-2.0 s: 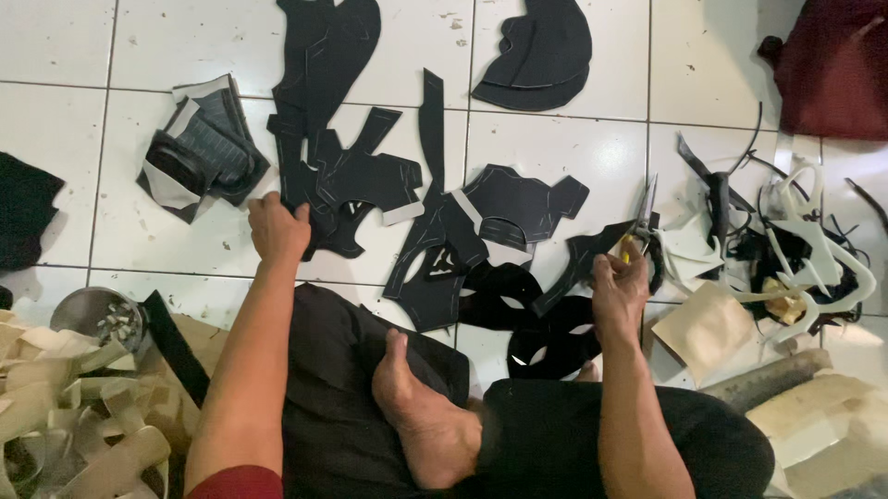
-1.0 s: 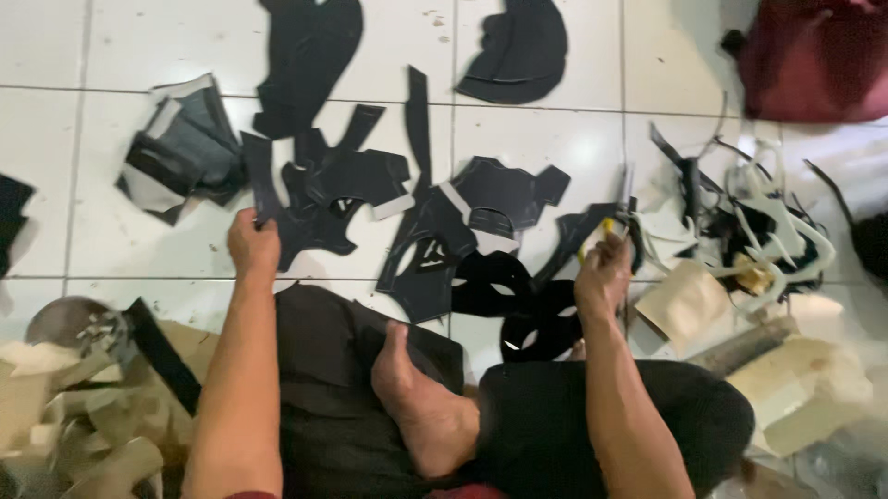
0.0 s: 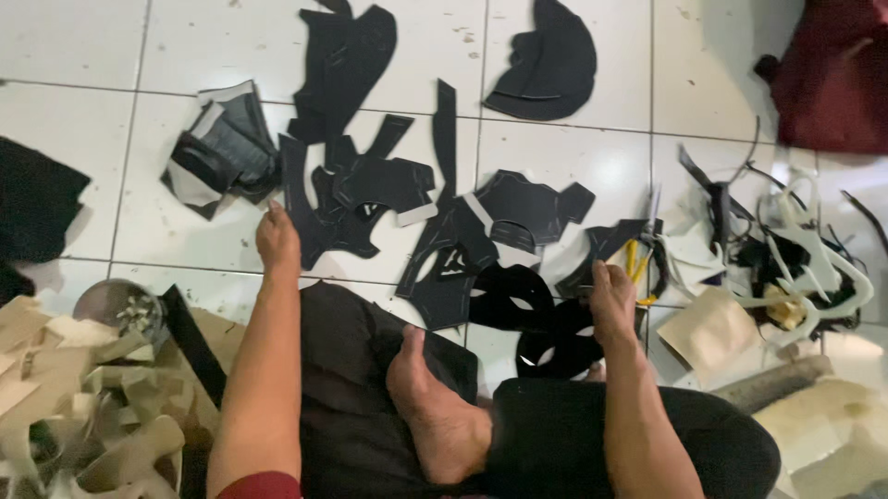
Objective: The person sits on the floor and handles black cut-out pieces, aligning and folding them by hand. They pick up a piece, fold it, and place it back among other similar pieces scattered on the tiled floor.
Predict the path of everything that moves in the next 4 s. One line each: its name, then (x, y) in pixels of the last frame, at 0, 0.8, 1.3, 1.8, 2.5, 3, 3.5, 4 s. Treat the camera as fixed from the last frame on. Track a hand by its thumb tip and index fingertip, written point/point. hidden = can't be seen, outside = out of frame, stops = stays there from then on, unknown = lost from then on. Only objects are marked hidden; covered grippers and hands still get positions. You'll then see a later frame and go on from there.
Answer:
curved black cut-out with pointed end: (599, 251) (586, 250) (583, 249) (584, 249) (583, 246) (587, 239) (584, 241) (584, 248)
curved black cut-out with notched end: (300, 201) (278, 204) (274, 220) stops
long narrow tapered black strip: (334, 104) (334, 104) (334, 104) (334, 104) (339, 106) (341, 92) (328, 106) (309, 163)
left hand: (266, 204)/(278, 211) (267, 231)/(261, 229) (336, 210)/(314, 203) (344, 216)/(319, 204) (346, 147)/(321, 129) (344, 132)/(336, 128) (320, 127)/(314, 126) (297, 197)/(293, 194)
right hand: (602, 264)/(596, 271) (589, 270)/(595, 270) (586, 269)/(592, 271) (584, 266)/(590, 268) (584, 265)/(587, 269) (602, 250)/(590, 268) (592, 258)/(584, 264) (590, 260)/(588, 264)

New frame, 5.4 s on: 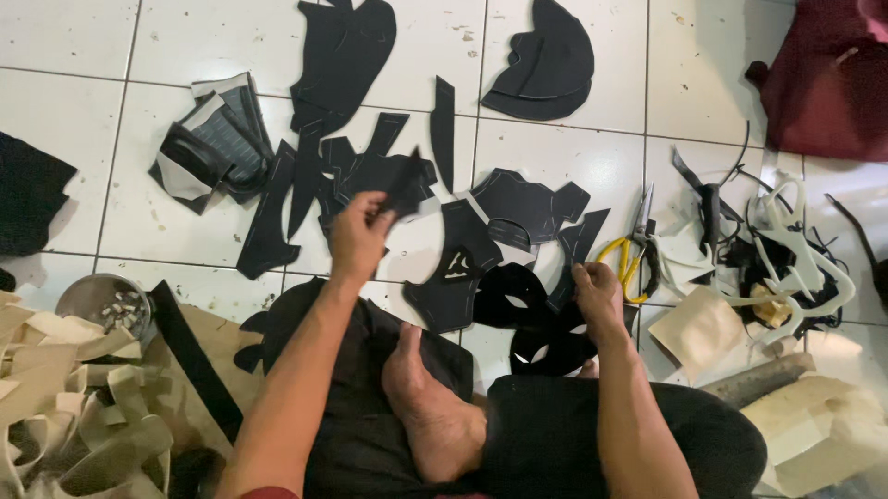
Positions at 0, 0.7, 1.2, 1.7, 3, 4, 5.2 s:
curved black cut-out with chalk lines: (401, 187) (341, 229) (345, 228) (349, 230) stops
left hand: (393, 217)/(387, 199) (333, 243)/(326, 237) (339, 250)/(333, 245) (344, 251)/(337, 250) stops

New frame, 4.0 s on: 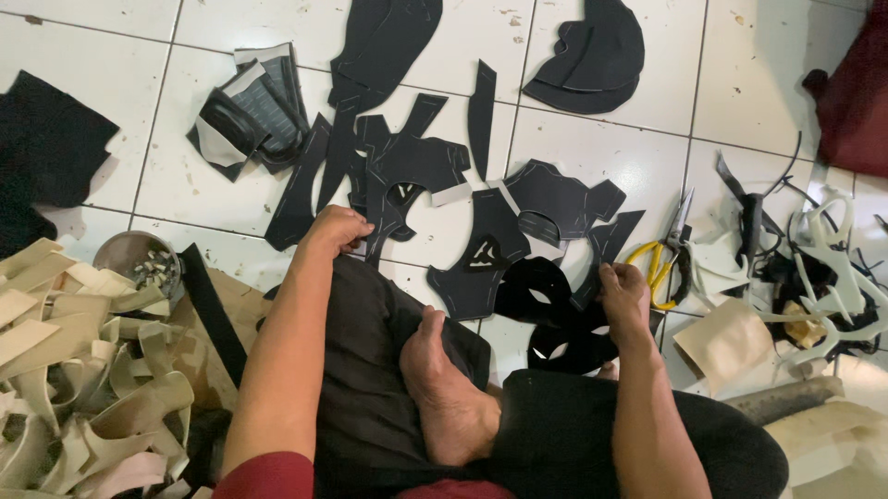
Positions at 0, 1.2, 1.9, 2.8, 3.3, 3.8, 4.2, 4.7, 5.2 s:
curved black cut-out with pointed end: (608, 244) (608, 245) (608, 244) (608, 244) (608, 244) (608, 243) (607, 240) (629, 275) (629, 275)
curved black cut-out with chalk lines: (382, 209) (382, 211) (382, 211) (383, 210) (383, 209) (412, 218) stops
large black cut-out with white tab: (419, 161) (419, 161) (419, 161) (419, 161) (419, 161) (419, 161) (426, 156) (536, 254) (538, 469)
left hand: (372, 230)/(366, 226) (371, 230)/(367, 227) (375, 230)/(368, 226) (377, 231)/(370, 227) (380, 228)/(366, 230) (385, 175)/(357, 173) (390, 173)/(371, 163) (502, 267)/(494, 253) (497, 432)/(500, 409)
right hand: (605, 263)/(608, 268) (601, 265)/(606, 268) (603, 265)/(607, 269) (601, 265)/(606, 269) (606, 265)/(610, 268) (605, 266)/(612, 272) (598, 263)/(615, 266) (572, 315)/(560, 312) (508, 476)/(516, 425)

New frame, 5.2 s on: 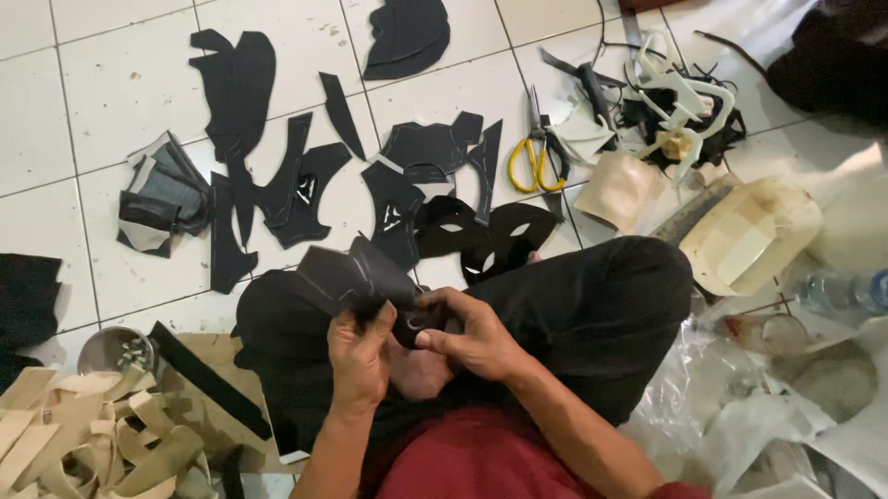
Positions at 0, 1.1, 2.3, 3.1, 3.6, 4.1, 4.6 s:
large black cut-out with white tab: (372, 286) (385, 354) (389, 289) (396, 290) (399, 284) stops
left hand: (392, 307)/(388, 290) (372, 367)/(394, 341) (358, 311)/(373, 300) (380, 312)/(391, 309) (395, 344)/(406, 315) (396, 350)/(403, 311) (389, 346)/(396, 316)
right hand: (419, 338)/(417, 303) (420, 385)/(420, 378) (425, 349)/(421, 337) (430, 349)/(427, 341) (429, 346)/(428, 337) (429, 346)/(429, 335) (423, 344)/(425, 331)

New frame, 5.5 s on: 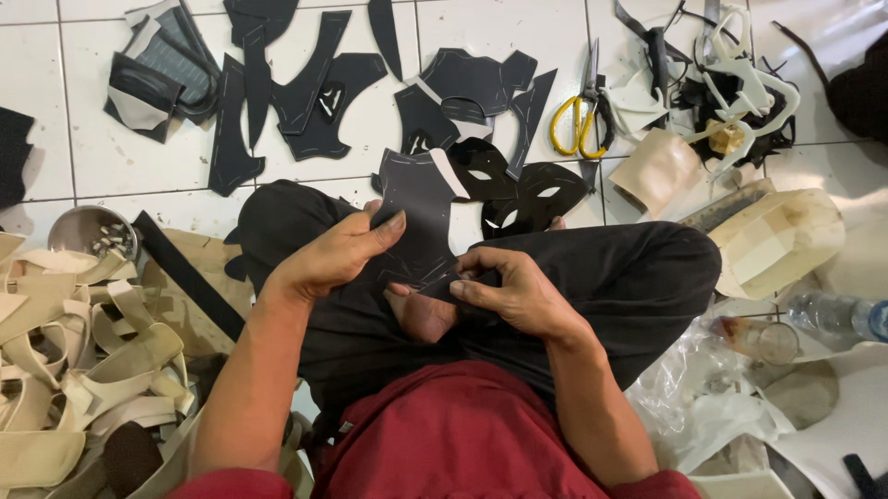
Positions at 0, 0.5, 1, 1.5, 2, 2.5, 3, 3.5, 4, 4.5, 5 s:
large black cut-out with white tab: (418, 222) (421, 233) (422, 234) (432, 220) (425, 199) (427, 200) (431, 199) (432, 206) (432, 206) (431, 206) (421, 201)
left hand: (395, 218)/(406, 224) (401, 223)/(413, 244) (417, 218)/(419, 253) (311, 176)/(414, 199) (423, 197)/(423, 195) (421, 205)/(423, 205) (418, 211)/(428, 205) (415, 207)/(431, 203) (395, 206)/(429, 203) (444, 240)/(441, 211) (447, 242)/(432, 214)
right hand: (457, 291)/(450, 275) (454, 285)/(454, 274) (453, 281)/(457, 272) (464, 254)/(472, 252) (457, 250)/(464, 236) (455, 251)/(460, 240) (457, 251)/(464, 244) (458, 251)/(468, 248) (459, 250)/(469, 249) (461, 248)/(471, 246) (451, 258)/(464, 238)

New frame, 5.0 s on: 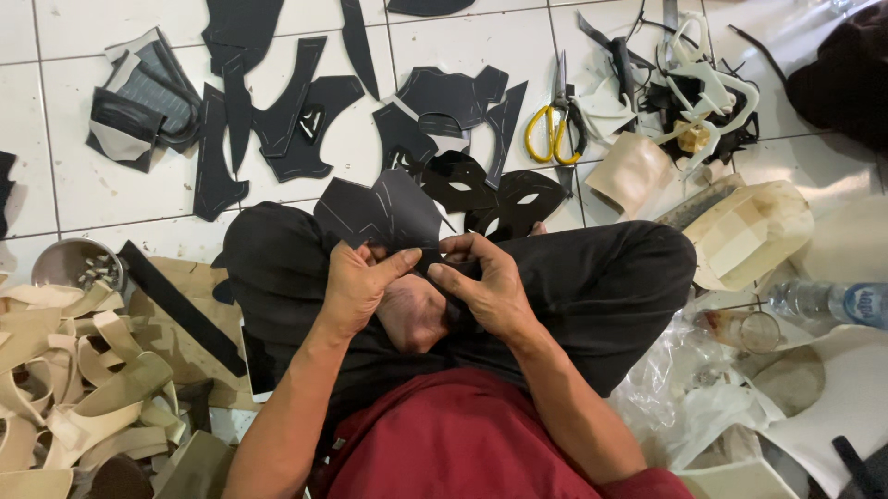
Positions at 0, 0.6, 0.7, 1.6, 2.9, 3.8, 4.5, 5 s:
large black cut-out with white tab: (398, 215) (400, 215) (401, 214) (418, 173) (418, 177) (403, 185) stops
left hand: (426, 254)/(411, 227) (427, 258)/(411, 228) (428, 255)/(413, 227) (369, 215)/(356, 189) (369, 224)/(368, 194) (367, 241)/(362, 206) (353, 233)/(349, 203) (369, 235)/(365, 196)
right hand: (431, 269)/(442, 248) (436, 264)/(442, 248) (437, 264)/(443, 246) (496, 189)/(495, 175) (492, 195)/(491, 182) (498, 201)/(485, 185) (486, 217)/(485, 180) (487, 218)/(486, 186)

